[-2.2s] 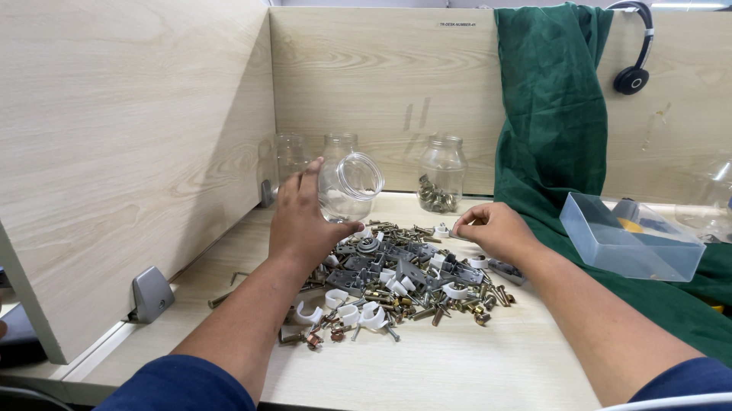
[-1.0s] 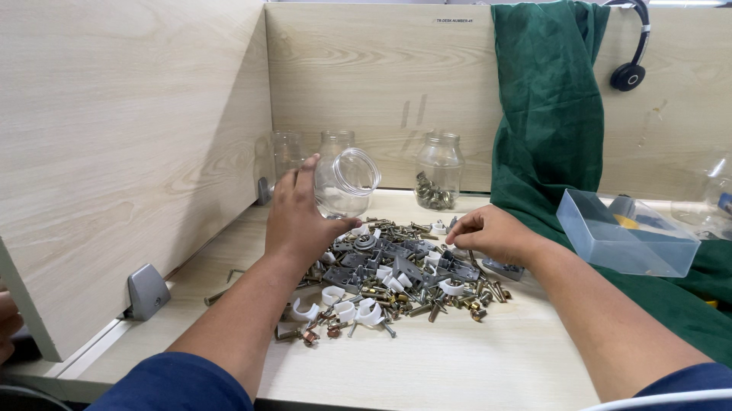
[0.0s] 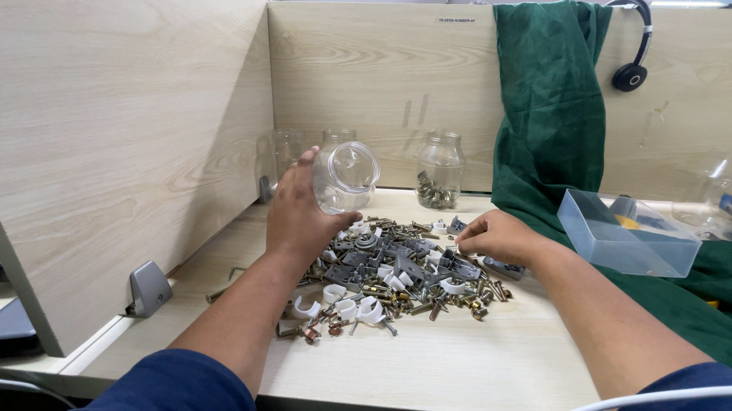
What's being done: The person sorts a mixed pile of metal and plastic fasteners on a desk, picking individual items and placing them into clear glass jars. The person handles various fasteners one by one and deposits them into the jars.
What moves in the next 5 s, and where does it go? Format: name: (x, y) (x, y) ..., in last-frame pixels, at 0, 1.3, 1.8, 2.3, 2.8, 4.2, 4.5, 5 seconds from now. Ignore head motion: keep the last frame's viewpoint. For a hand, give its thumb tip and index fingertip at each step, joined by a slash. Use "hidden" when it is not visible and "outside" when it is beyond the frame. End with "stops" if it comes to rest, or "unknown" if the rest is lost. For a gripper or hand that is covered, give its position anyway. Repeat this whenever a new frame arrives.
white cable clip with nail: (460, 242) (429, 182) (475, 77) (330, 207) stops
right hand: (460, 248)/(457, 245) (428, 186)/(438, 175) (469, 93)/(496, 85) (404, 177)/(396, 164) (444, 221)/(447, 216) (442, 241)/(439, 236) (440, 259)/(435, 251) (439, 261)/(442, 253)

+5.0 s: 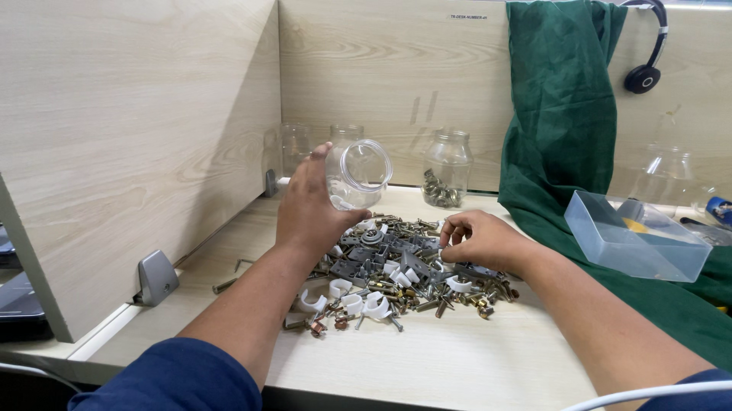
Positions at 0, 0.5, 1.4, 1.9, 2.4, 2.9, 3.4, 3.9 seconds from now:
clear empty jar: (356, 176) (356, 177) (359, 180) (359, 182) (358, 180) (360, 181) (387, 194) (399, 188)
white cable clip with nail: (340, 202) (340, 203) (343, 205) (343, 207) (341, 206) (342, 206) (366, 216) (372, 219)
white cable clip with nail: (443, 255) (444, 256) (434, 204) (486, 90) (400, 170) (359, 208) (377, 220) (385, 223)
left hand: (372, 218)/(328, 146) (371, 218)/(327, 145) (372, 221)/(330, 148) (374, 224)/(332, 151) (369, 221)/(329, 148) (373, 223)/(332, 149) (398, 231)/(362, 155) (79, 185)/(19, 169)
right hand: (446, 258)/(449, 251) (447, 267)/(446, 249) (431, 211)/(436, 194) (487, 113)/(494, 77) (391, 175)/(423, 112) (430, 212)/(431, 198) (391, 228)/(421, 162) (409, 203)/(429, 163)

